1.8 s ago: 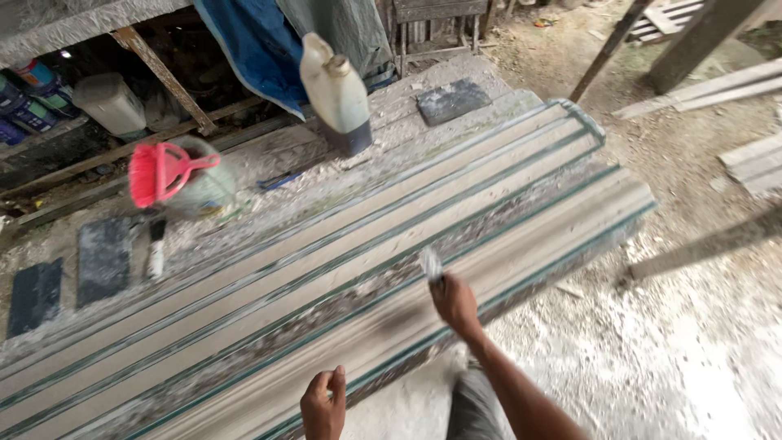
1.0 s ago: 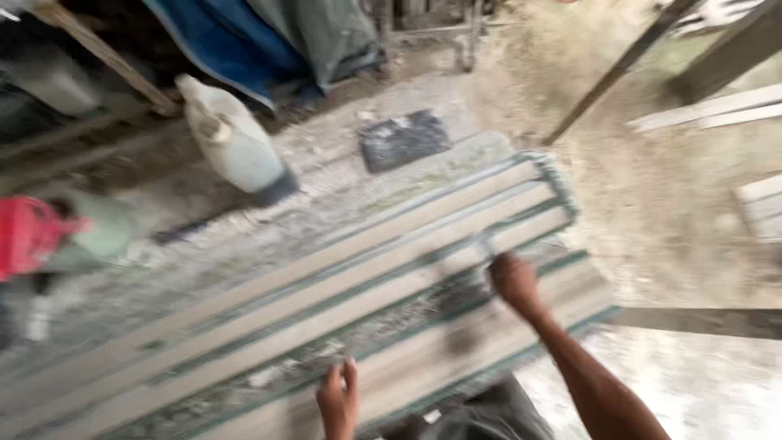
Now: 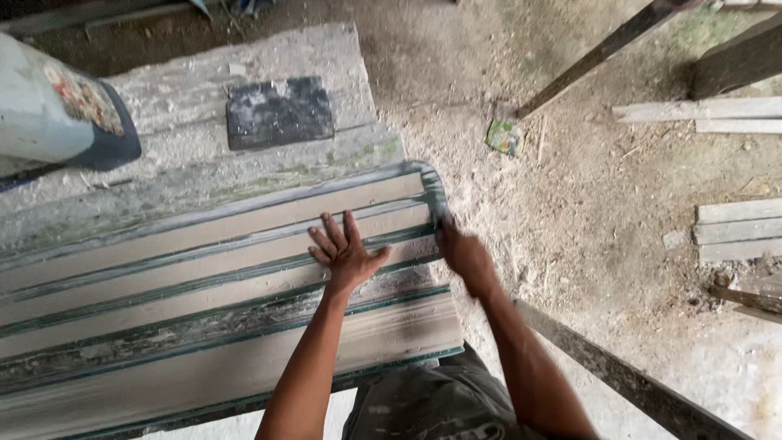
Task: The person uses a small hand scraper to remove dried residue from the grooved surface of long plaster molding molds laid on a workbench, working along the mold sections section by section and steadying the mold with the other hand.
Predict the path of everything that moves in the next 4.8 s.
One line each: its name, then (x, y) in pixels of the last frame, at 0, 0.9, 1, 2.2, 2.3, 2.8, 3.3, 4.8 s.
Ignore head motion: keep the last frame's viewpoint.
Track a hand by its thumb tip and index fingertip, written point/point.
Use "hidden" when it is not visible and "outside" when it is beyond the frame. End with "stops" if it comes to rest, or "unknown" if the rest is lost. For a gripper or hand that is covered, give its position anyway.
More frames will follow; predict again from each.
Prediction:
small hand scraper with red handle: (445, 225) (435, 167) (436, 167) (456, 235) (459, 255) (459, 241) (447, 288) (290, 244)
left hand: (391, 250)/(344, 213) (403, 255)/(353, 212) (402, 255)/(353, 211) (397, 256)/(349, 213) (396, 256)/(349, 215) (391, 260)/(344, 217) (389, 262)/(341, 220) (316, 277)/(281, 286)
right hand: (440, 226)/(442, 232) (439, 192)/(437, 175) (437, 188)/(437, 174) (454, 237)/(456, 227) (457, 249)/(459, 232) (472, 239)/(463, 243) (451, 278)/(457, 301) (310, 248)/(291, 238)

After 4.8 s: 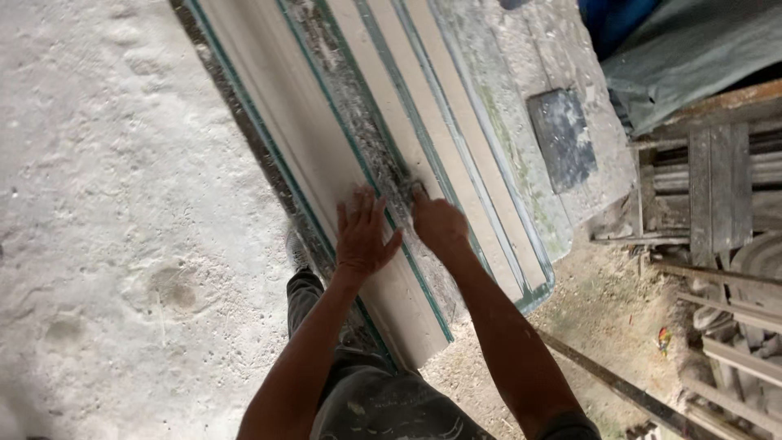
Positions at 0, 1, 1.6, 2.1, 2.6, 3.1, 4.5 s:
small hand scraper with red handle: (417, 192) (485, 308) (497, 302) (488, 296) (483, 209) (503, 273) (489, 220)
left hand: (398, 229)/(380, 196) (407, 236)/(393, 208) (389, 231)/(370, 201) (398, 256)/(362, 215) (402, 256)/(368, 212) (400, 241)/(354, 212) (406, 240)/(359, 213)
right hand: (421, 214)/(420, 190) (486, 320)/(479, 298) (491, 321)/(495, 290) (491, 313)/(490, 285) (484, 225)/(483, 211) (504, 289)/(504, 265) (488, 232)/(487, 211)

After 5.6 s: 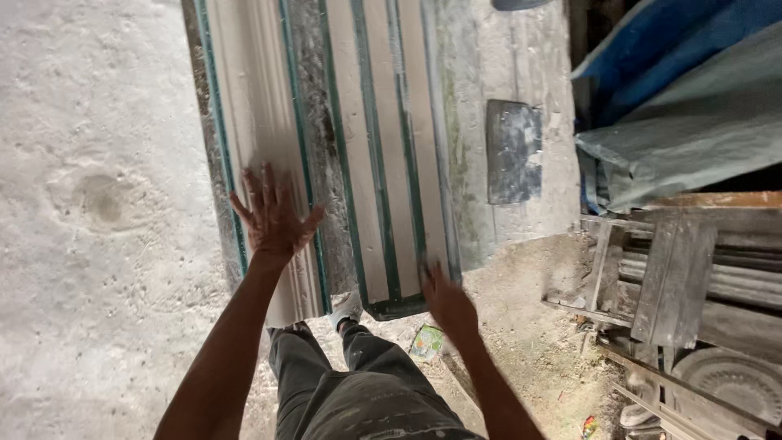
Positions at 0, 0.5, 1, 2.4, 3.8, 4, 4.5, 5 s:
small hand scraper with red handle: (431, 269) (449, 269) (451, 276) (431, 119) (442, 176) (450, 293) (446, 293) (439, 241)
left hand: (325, 207)/(284, 166) (419, 247)/(396, 187) (413, 256)/(393, 191) (411, 266)/(391, 200) (405, 267)/(384, 202) (403, 265)/(385, 200) (394, 262)/(372, 196) (395, 262)/(374, 195)
right hand: (425, 276)/(435, 255) (444, 273)/(453, 265) (444, 286)/(451, 270) (428, 124)/(429, 128) (431, 173)/(436, 171) (450, 301)/(449, 310) (446, 288)/(442, 279) (436, 238)/(432, 228)

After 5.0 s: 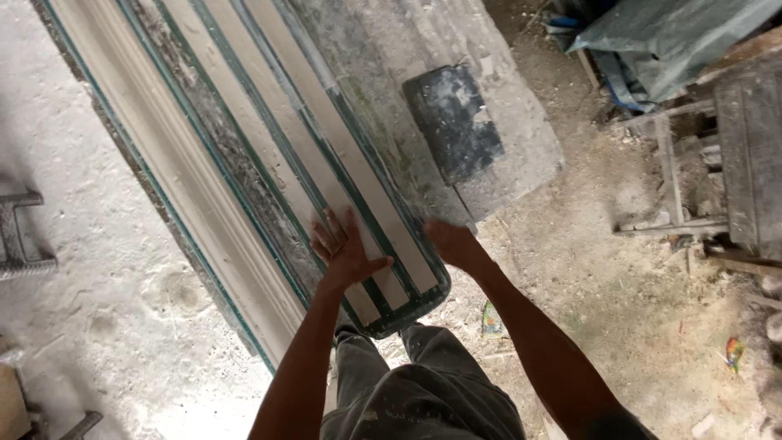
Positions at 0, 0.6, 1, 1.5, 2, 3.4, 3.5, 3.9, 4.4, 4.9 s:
small hand scraper with red handle: (428, 227) (469, 263) (409, 168) (388, 103) (381, 104) (408, 161) (414, 209) (355, 136) (354, 115) (353, 141)
left hand: (394, 263)/(349, 208) (399, 264)/(354, 209) (401, 262)/(356, 208) (404, 261)/(359, 207) (405, 265)/(362, 212) (362, 280)/(360, 225) (348, 269)/(350, 221) (335, 270)/(344, 226) (285, 142)/(288, 113) (273, 78)/(253, 17)
right hand: (420, 227)/(420, 216) (470, 286)/(468, 260) (420, 187)/(430, 187) (390, 112)/(392, 100) (396, 122)/(387, 109) (405, 186)/(413, 161) (420, 231)/(418, 198) (354, 154)/(360, 133) (357, 145)/(366, 128) (357, 170)/(366, 152)

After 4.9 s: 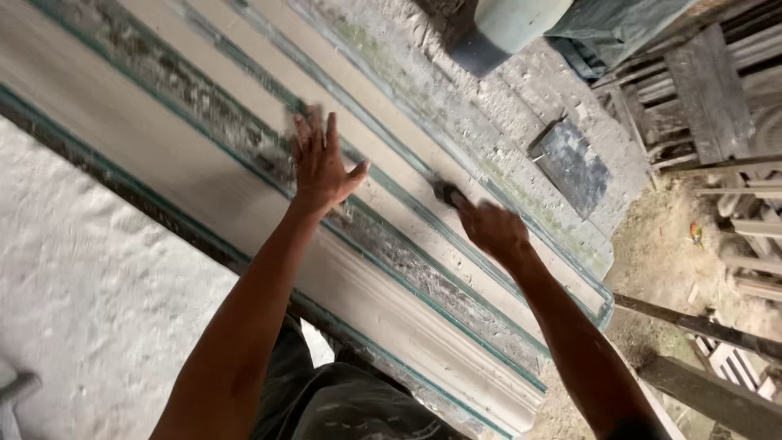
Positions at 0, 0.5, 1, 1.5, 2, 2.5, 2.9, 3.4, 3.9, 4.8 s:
small hand scraper with red handle: (448, 194) (436, 193) (404, 160) (396, 147) (364, 113) (356, 106) (373, 117) (353, 101) (334, 88) (326, 67)
left hand: (367, 165)/(326, 113) (368, 178)/(322, 106) (369, 185)/(326, 111) (369, 183)/(329, 112) (372, 180)/(332, 107) (374, 178)/(335, 106) (377, 178)/(334, 105) (379, 181)/(338, 109) (383, 183)/(343, 113) (386, 181)/(354, 113)
right hand: (468, 220)/(463, 200) (452, 218)/(448, 200) (423, 184)/(417, 160) (414, 173)/(405, 144) (384, 138)/(376, 115) (368, 127)/(362, 108) (384, 137)/(378, 117) (363, 118)/(357, 98) (340, 107)/(332, 82) (334, 82)/(337, 73)

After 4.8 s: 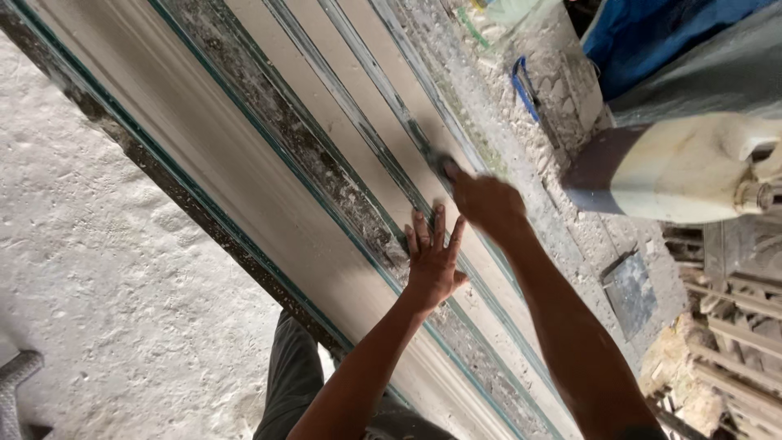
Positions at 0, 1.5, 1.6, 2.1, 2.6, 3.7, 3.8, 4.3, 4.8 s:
small hand scraper with red handle: (447, 167) (517, 292) (532, 320) (522, 309) (555, 313) (552, 299) (534, 270) (525, 259) (517, 244)
left hand: (469, 277)/(461, 216) (349, 233)/(320, 206) (348, 230)/(317, 202) (341, 226)/(296, 196) (342, 230)/(293, 197) (340, 225)/(292, 191) stops
right hand: (454, 188)/(452, 172) (528, 317)/(525, 294) (539, 338)/(537, 318) (520, 327)/(521, 307) (556, 322)/(557, 305) (553, 314)/(553, 290) (539, 286)/(540, 268) (530, 286)/(532, 268) (521, 260)/(524, 239)

